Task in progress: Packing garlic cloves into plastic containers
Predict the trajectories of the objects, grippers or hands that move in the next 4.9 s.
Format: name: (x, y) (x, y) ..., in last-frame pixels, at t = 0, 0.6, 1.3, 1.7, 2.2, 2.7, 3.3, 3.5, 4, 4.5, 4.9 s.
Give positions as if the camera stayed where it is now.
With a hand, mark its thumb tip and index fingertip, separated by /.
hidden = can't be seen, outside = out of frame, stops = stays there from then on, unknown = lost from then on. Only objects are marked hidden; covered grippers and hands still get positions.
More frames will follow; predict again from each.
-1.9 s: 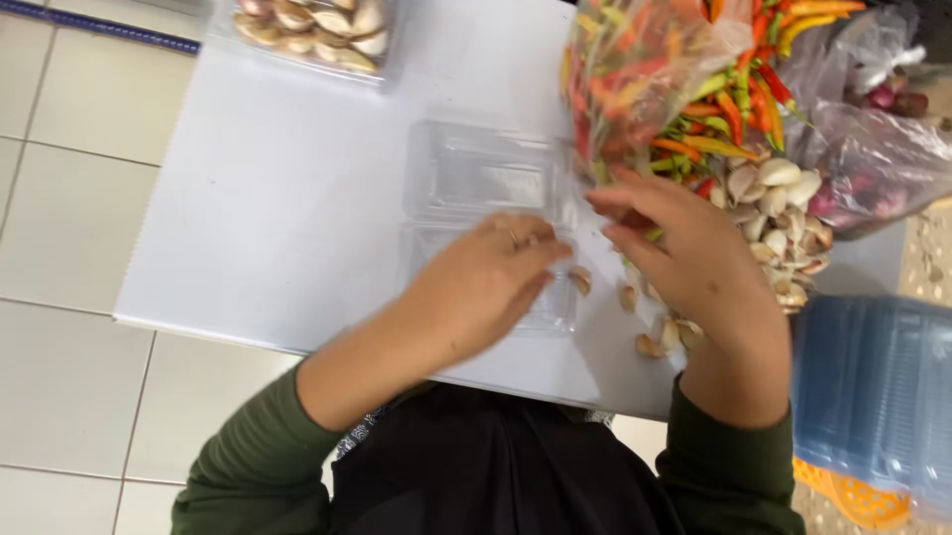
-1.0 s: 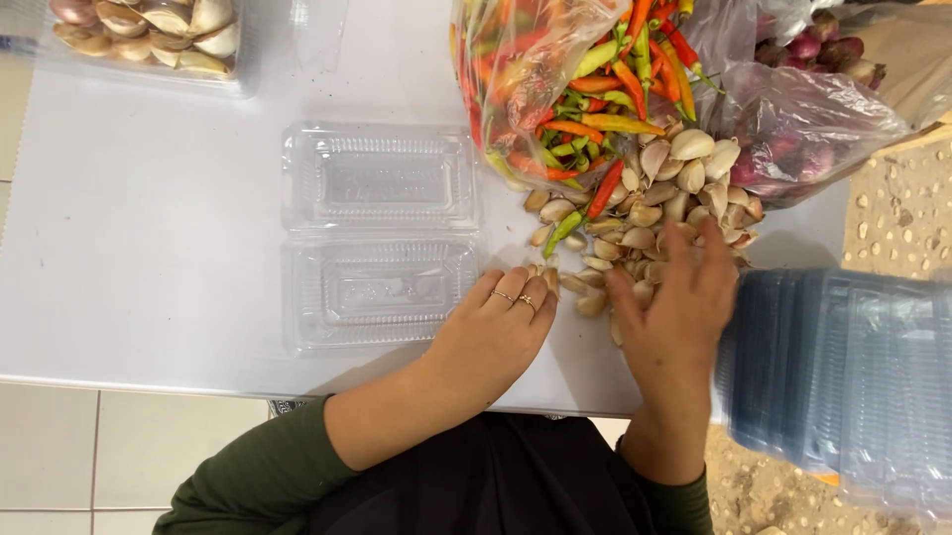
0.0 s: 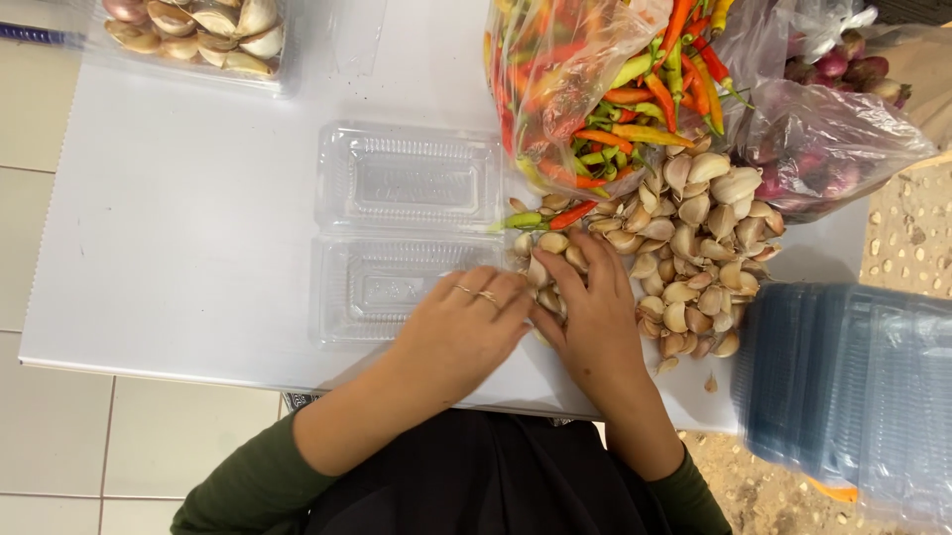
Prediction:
tan garlic clove: hidden hidden (565, 241) (542, 229) (456, 251) (361, 276) (378, 276) (367, 270) (364, 279) stops
cream garlic clove: hidden hidden hidden hidden (435, 255) hidden hidden hidden hidden (376, 266) (369, 270)
left hand: (524, 322)/(528, 299) (474, 340)/(477, 311) (438, 267)/(443, 239) (438, 247)/(450, 240) (388, 195)/(401, 186) (367, 181)/(376, 189) (366, 185)/(377, 190) (371, 191)/(380, 197) (376, 197)/(389, 192) (365, 177)/(368, 177) (366, 175)/(367, 179)
right hand: (523, 305)/(539, 250) (517, 276)/(522, 253) (528, 237)/(541, 223) (509, 233)/(515, 217) (407, 273)/(401, 254) (364, 296)/(348, 266) (370, 287)/(367, 276) (379, 280)/(371, 274) (397, 297)/(357, 274) (374, 279)/(357, 259) (379, 275)/(379, 254)

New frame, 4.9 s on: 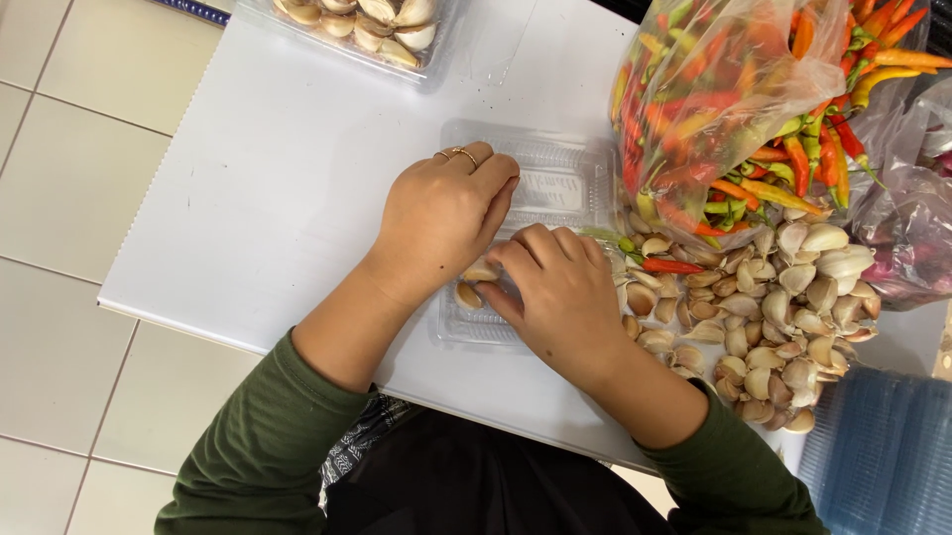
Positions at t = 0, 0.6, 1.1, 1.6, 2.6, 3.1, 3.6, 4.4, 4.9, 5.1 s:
clear plastic clamshell container: (525, 235) (525, 235) (525, 235) (525, 235) (525, 235) (525, 235) (525, 235) (516, 209) (514, 203) (519, 209)
tan garlic clove: (469, 296) (469, 296) (469, 296) (469, 296) (469, 296) (473, 287) (471, 287) (474, 267) stops
cream garlic clove: (479, 273) (478, 265) (481, 255) (483, 256) (485, 249) (484, 250) (478, 248) (480, 237) stops
yellowish garlic clove: hidden hidden hidden hidden hidden hidden hidden hidden (615, 264) (650, 242)
left hand: (507, 178)/(504, 183) (508, 174)/(502, 179) (503, 165)/(499, 162) (498, 160)/(495, 160) (471, 243)/(472, 241) (465, 263)/(465, 251) (460, 264)/(459, 256) (452, 241)/(455, 237) (441, 234)/(446, 234) (449, 240)/(450, 238)
right hand: (485, 281)/(495, 260) (479, 295)/(482, 256) (479, 285)/(490, 242) (485, 283)/(496, 256) (499, 268)/(501, 260) (483, 295)/(495, 285) (467, 300)/(479, 274) (657, 280)/(644, 261) (613, 275)/(623, 250) (654, 258)/(673, 230)

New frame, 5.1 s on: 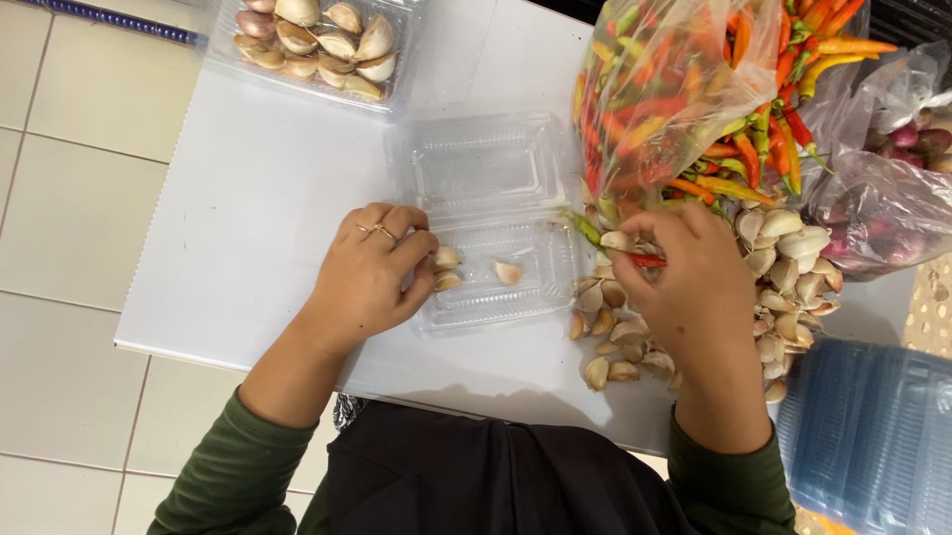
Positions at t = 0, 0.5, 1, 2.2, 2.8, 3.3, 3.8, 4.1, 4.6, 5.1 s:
pinkish white garlic clove: (507, 272) (506, 275) (505, 277) (480, 247) (482, 253) (489, 258) stops
yellowish garlic clove: (614, 241) (453, 303) (462, 307) stops
plump beige garlic clove: hidden hidden hidden hidden hidden hidden (612, 291) (643, 278) (483, 282) (492, 285)
left hand: (426, 258)/(426, 256) (439, 275)/(434, 261) (438, 275)/(441, 262) (439, 276)/(442, 264) (437, 275)/(442, 264) (441, 275)/(448, 262) (463, 257)/(471, 244) (462, 259)/(472, 244) (472, 266)/(480, 257) (468, 262)/(482, 261)
right hand: (616, 258)/(632, 231) (464, 309)/(459, 293) (515, 276)/(513, 260) (494, 268)/(494, 247) (498, 266)/(496, 259) (619, 256)/(622, 245) (609, 304)/(623, 287) (640, 294)/(665, 274) (496, 292)/(502, 279) (641, 267)/(634, 261)

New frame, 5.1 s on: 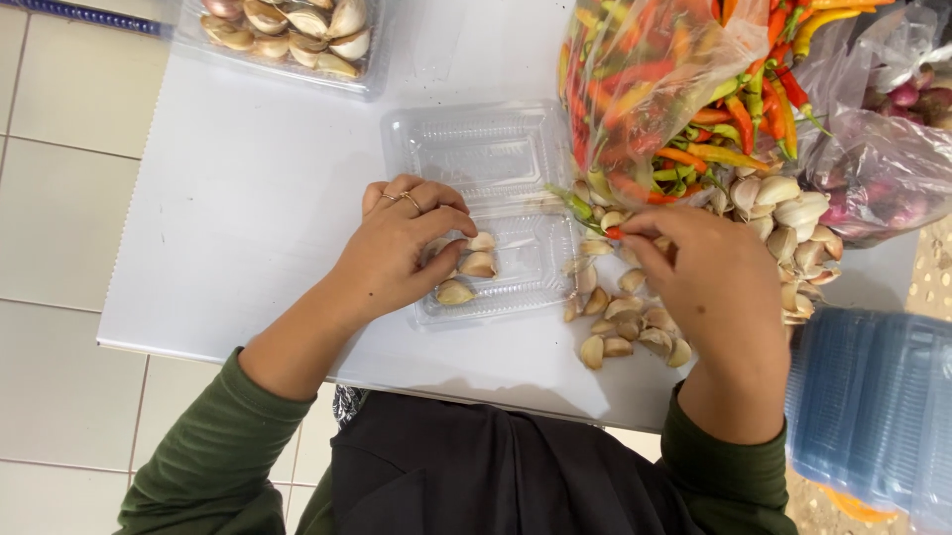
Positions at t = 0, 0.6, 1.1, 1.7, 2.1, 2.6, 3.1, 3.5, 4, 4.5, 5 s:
brownish garlic clove: hidden (627, 254) (561, 265) (507, 288) (487, 285) hidden hidden hidden (488, 284) stops
smooth pale yellow garlic clove: hidden hidden hidden hidden hidden hidden hidden hidden (630, 225) (565, 196) (537, 189)
left hand: (455, 243)/(469, 240) (470, 255)/(473, 253) (532, 288)/(534, 253) (489, 250)/(491, 234) (478, 273)/(480, 247) (521, 274)/(520, 266) (615, 285)/(618, 279) (593, 280)/(593, 270) (558, 228)/(566, 228) (568, 217)/(572, 176) (542, 205)/(564, 171)
right hand: (633, 240)/(626, 234) (620, 261)/(633, 248) (566, 283)/(566, 249) (518, 292)/(504, 269) (505, 291)/(503, 276) (643, 256)/(640, 236) (636, 276)/(651, 232) (622, 263)/(626, 235) (628, 240)/(636, 205) (559, 218)/(572, 172) (569, 213)/(566, 177)

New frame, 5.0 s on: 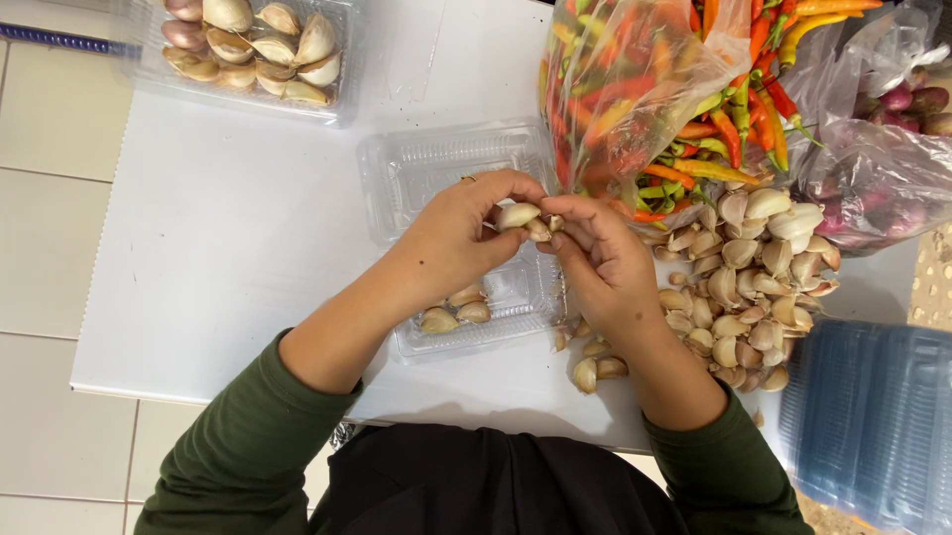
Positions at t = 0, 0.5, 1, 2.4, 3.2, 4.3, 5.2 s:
smooth pale yellow garlic clove: (516, 215) (509, 219) (493, 194) (478, 182) (510, 244) (499, 291) (503, 294)
small beige garlic clove: (541, 229) (553, 229) (500, 262) (510, 264) (499, 275) stops
left hand: (522, 232)/(543, 197) (527, 241)/(538, 212) (510, 214)/(522, 186) (493, 196)/(504, 172) (500, 255)/(524, 223) (489, 274)/(490, 271) (486, 270)/(493, 255)
right hand: (552, 239)/(546, 201) (552, 239)/(579, 194) (511, 264)/(505, 253) (520, 268)/(513, 248) (545, 252)/(546, 215) (515, 297)/(517, 287) (515, 299)/(513, 265)

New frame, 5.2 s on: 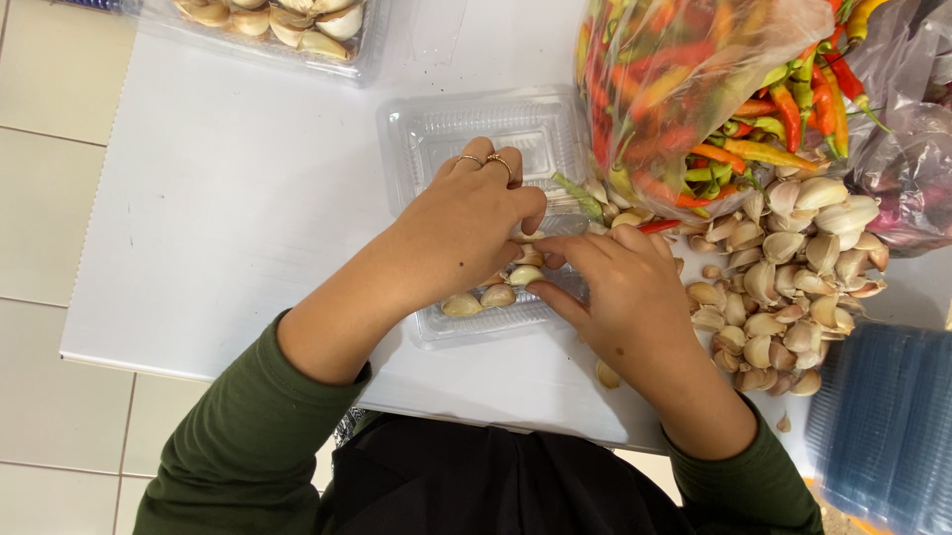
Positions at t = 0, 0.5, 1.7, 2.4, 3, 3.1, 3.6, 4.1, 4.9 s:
slim pale garlic clove: hidden hidden hidden (631, 248) (612, 241) (609, 242) (613, 250) (562, 287) (577, 239)
papery garlic clove: hidden hidden hidden hidden (579, 219) (573, 215) (543, 200) (544, 197) (538, 207)
left hand: (511, 251)/(520, 235) (582, 289)/(586, 283) (560, 334)/(583, 315) (619, 322)/(632, 236) (603, 239)/(632, 216) (601, 246)/(624, 214) (562, 217)/(588, 218) (543, 205)/(594, 191) (540, 209)/(549, 210)
right hand: (541, 284)/(542, 246) (645, 308)/(658, 292) (638, 311)/(631, 292) (618, 271)/(669, 241) (604, 256)/(619, 228) (593, 262)/(612, 226) (613, 263)/(586, 239) (558, 298)/(531, 262) (584, 240)/(588, 229)

